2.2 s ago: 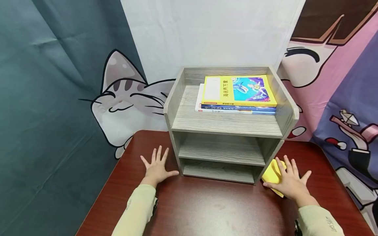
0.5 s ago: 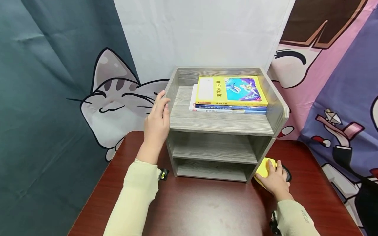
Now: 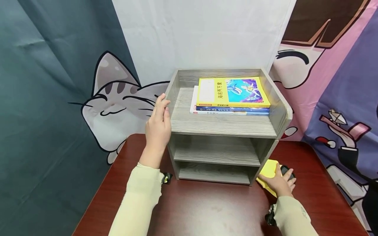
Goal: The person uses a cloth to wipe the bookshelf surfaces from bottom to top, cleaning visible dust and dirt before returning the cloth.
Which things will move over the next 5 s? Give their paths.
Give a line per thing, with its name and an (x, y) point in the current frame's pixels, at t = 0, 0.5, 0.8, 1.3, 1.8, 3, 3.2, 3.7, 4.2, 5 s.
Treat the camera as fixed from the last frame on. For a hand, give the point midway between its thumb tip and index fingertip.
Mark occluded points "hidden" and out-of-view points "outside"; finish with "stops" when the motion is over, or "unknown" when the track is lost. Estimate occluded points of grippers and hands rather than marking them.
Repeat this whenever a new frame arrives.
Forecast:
yellow and dark gray cloth: (270, 172) (270, 174) (267, 171) (266, 171) (266, 174) (263, 186) (257, 188) (239, 182) (243, 175) (242, 172)
right hand: (269, 170) (265, 173) (264, 172) (266, 173) (271, 174) (271, 189) (265, 191) (247, 188) (249, 179) (249, 174)

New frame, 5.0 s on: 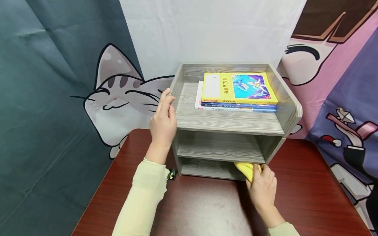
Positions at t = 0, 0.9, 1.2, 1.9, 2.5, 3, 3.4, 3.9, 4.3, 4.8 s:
yellow and dark gray cloth: (247, 170) (242, 170) (241, 170) (239, 170) (237, 169) (236, 169) (236, 169) (232, 169) (228, 168) (224, 167)
right hand: (253, 171) (248, 175) (247, 175) (243, 176) (239, 176) (236, 178) (236, 175) (230, 175) (226, 175) (221, 175)

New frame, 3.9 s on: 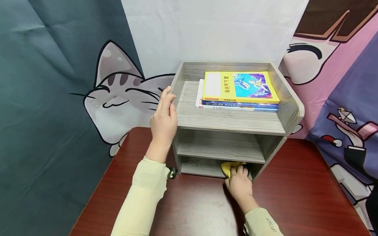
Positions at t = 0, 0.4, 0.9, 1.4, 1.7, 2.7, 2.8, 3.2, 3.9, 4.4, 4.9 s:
yellow and dark gray cloth: (232, 168) (228, 167) (224, 167) (218, 166) (215, 165) (204, 164) (204, 164) (203, 164) (200, 164) (197, 164) (194, 163)
right hand: (230, 174) (225, 174) (221, 174) (215, 174) (211, 174) (201, 173) (200, 173) (199, 173) (197, 173) (195, 173) (191, 172)

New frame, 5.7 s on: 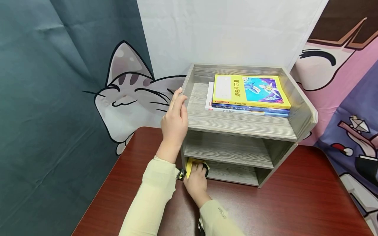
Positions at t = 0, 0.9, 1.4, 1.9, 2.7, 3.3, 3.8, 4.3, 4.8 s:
yellow and dark gray cloth: (194, 165) (189, 171) (189, 172) (194, 173) (229, 158) (262, 151) (269, 150) stops
right hand: (188, 170) (187, 167) (187, 167) (196, 176) (232, 160) (267, 157) (273, 155) (274, 154) (271, 157)

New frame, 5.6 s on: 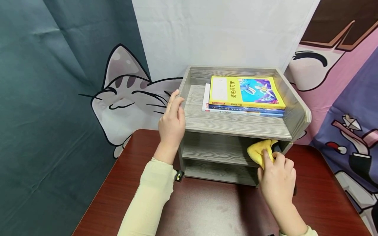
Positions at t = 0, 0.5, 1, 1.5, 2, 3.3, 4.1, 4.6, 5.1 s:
yellow and dark gray cloth: (262, 151) (261, 153) (258, 155) (257, 156) (256, 158) (254, 155) (246, 153) stops
right hand: (264, 159) (262, 160) (258, 163) (257, 164) (258, 166) (252, 162) (242, 161) (239, 162) (238, 162)

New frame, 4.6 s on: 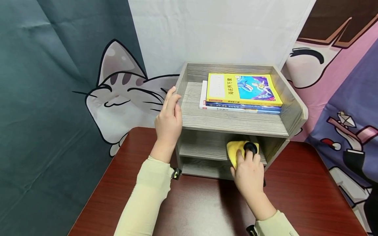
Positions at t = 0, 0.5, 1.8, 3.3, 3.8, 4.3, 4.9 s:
yellow and dark gray cloth: (240, 151) (240, 151) (230, 149) (224, 149) (221, 149) (218, 148) (215, 148)
right hand: (236, 159) (235, 160) (225, 159) (218, 158) (216, 157) (213, 157) (210, 157)

